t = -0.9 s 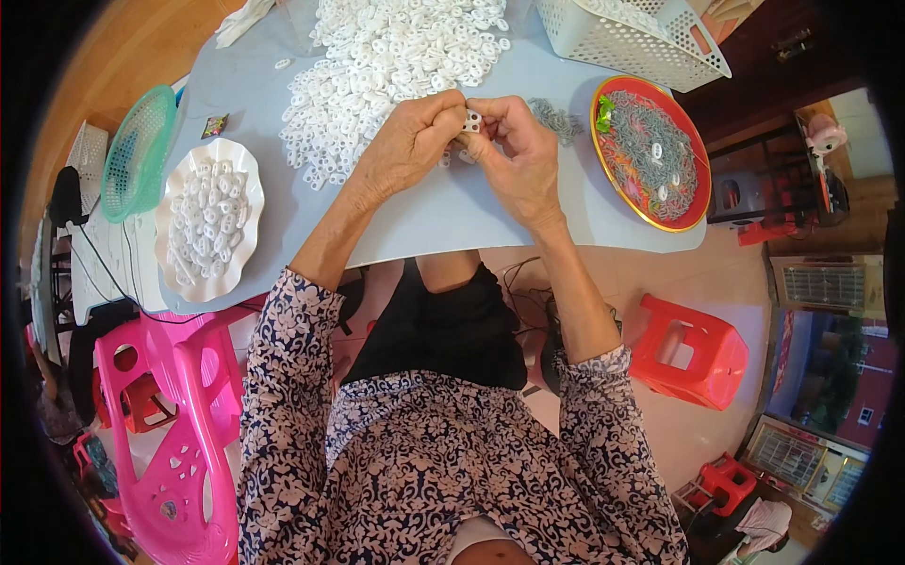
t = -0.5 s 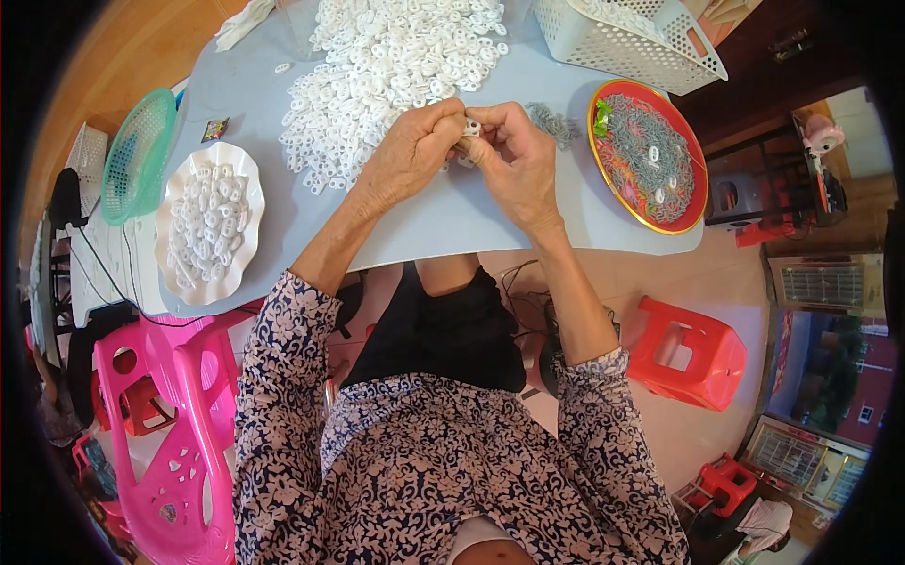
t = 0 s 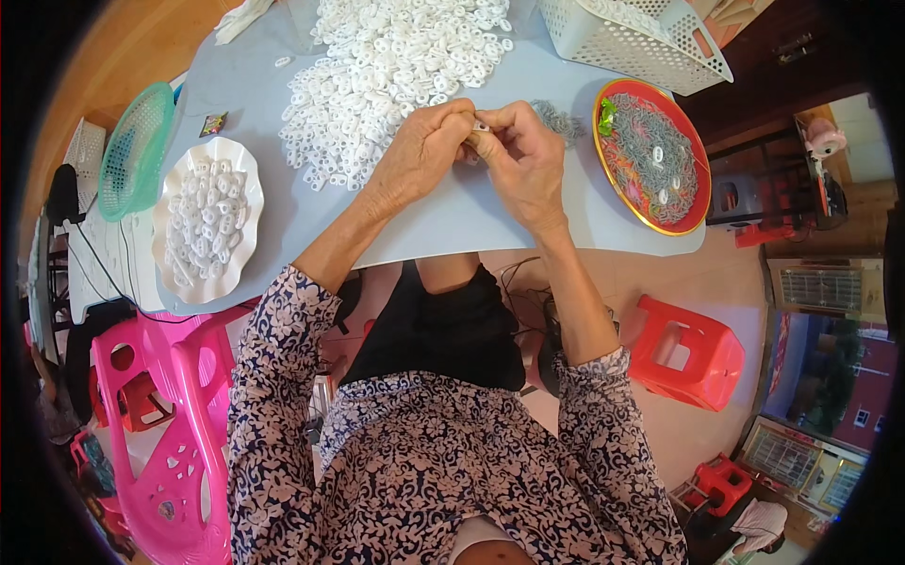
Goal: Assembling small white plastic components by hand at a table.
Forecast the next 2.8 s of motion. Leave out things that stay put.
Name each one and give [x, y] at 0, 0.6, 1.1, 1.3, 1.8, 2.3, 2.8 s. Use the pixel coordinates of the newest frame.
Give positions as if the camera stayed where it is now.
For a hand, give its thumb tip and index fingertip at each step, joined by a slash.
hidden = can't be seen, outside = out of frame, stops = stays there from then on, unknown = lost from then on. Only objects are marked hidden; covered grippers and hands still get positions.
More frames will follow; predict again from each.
small white plastic clip with grey band: [479, 129] [561, 1] hidden hidden hidden hidden hidden
small white plastic clip: hidden [459, 142] [459, 142] [459, 141] [453, 124] [447, 106] [451, 109]
small grey rubber band: hidden hidden hidden hidden [460, 118] [507, 78] [525, 98]
left hand: [466, 117]/[465, 142] [409, 82]/[426, 80] [392, 83]/[405, 77] [390, 80]/[404, 74] [431, 101]/[440, 104] [444, 107]/[455, 113] [445, 112]/[453, 121]
right hand: [469, 130]/[477, 120] [566, 7]/[562, 2] [504, 71]/[500, 65] [474, 131]/[462, 121] [471, 126]/[470, 119] [516, 79]/[520, 82] [542, 104]/[543, 99]

